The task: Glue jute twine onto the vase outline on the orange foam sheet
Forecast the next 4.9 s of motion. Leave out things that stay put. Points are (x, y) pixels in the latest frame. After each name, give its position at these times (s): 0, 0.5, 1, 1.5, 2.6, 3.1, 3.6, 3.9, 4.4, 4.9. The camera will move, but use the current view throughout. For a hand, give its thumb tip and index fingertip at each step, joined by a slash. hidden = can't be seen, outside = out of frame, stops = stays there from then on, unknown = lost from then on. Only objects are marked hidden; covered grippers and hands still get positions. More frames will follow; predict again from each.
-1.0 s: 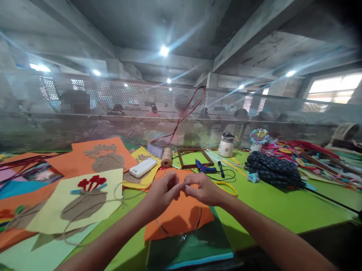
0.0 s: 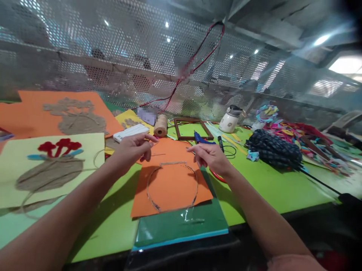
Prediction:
strand of jute twine: (157, 155) (160, 154) (161, 156) (162, 154) (157, 154) (146, 148) (162, 155) (160, 150) (153, 155) (153, 143)
left hand: (155, 146)/(157, 143) (156, 159)/(156, 158) (160, 163)/(156, 163) (160, 163)/(157, 164) (156, 148)/(148, 156) (134, 135)/(135, 137) (160, 156)/(161, 158) (158, 151)/(159, 156) (153, 147)/(154, 147) (152, 144)/(150, 146)
right hand: (195, 148)/(188, 157) (204, 185)/(200, 180) (207, 202)/(206, 203) (201, 212)/(200, 212) (200, 141)/(198, 143) (159, 157)/(161, 156) (167, 154)/(166, 156) (190, 147)/(189, 147) (213, 152)/(211, 151) (210, 144)/(205, 140)

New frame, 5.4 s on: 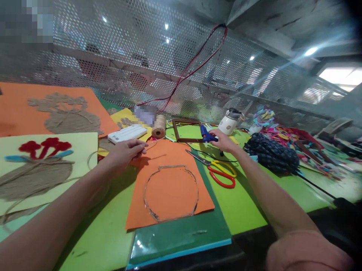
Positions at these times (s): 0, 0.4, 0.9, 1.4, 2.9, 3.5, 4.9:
blue hot glue gun: (208, 135) (183, 153) (162, 160) (151, 162) (157, 163) (166, 160) (178, 158)
strand of jute twine: (148, 156) (155, 158) stops
left hand: (150, 146)/(147, 147) (149, 156)/(149, 157) (149, 157)/(150, 160) stops
right hand: (211, 142)/(207, 135) (202, 160)/(193, 158) (184, 170)/(182, 172) (183, 170)/(183, 173) (183, 168)/(184, 175) (190, 166)/(190, 171) (197, 164)/(195, 169)

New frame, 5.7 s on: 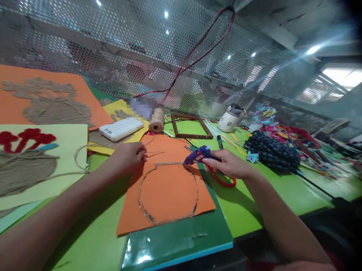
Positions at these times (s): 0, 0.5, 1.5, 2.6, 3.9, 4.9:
blue hot glue gun: (199, 155) (198, 155) (199, 155) (194, 156) (200, 156) (204, 137)
right hand: (203, 160)/(208, 170) (203, 161)/(209, 170) (203, 160)/(210, 168) (200, 162)/(204, 170) (205, 160)/(210, 168) (211, 142)/(206, 136)

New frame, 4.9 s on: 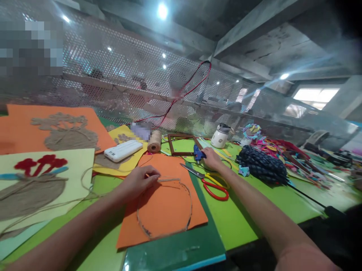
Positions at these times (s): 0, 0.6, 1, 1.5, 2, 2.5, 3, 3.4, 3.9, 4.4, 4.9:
right hand: (205, 158)/(201, 152) (186, 173)/(182, 173) (185, 177)/(182, 178) (184, 182)/(181, 184) (182, 182)/(180, 185) (184, 179)/(181, 181) stops

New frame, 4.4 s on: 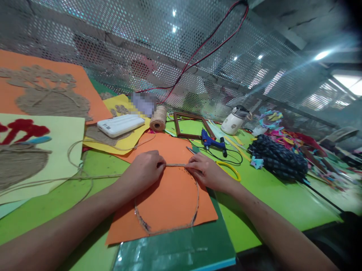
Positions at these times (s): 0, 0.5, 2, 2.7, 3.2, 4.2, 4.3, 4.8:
strand of jute twine: (175, 165) (175, 165) (168, 165) (164, 166) stops
left hand: (163, 163)/(165, 168) (163, 164)/(165, 167) (149, 166)/(149, 170) stops
right hand: (188, 169)/(183, 169) (189, 168)/(185, 168) (187, 170)/(184, 170) (188, 173)/(175, 168) (191, 173)/(174, 164) (189, 173)/(178, 167) (192, 173)/(177, 164) (193, 173)/(174, 165)

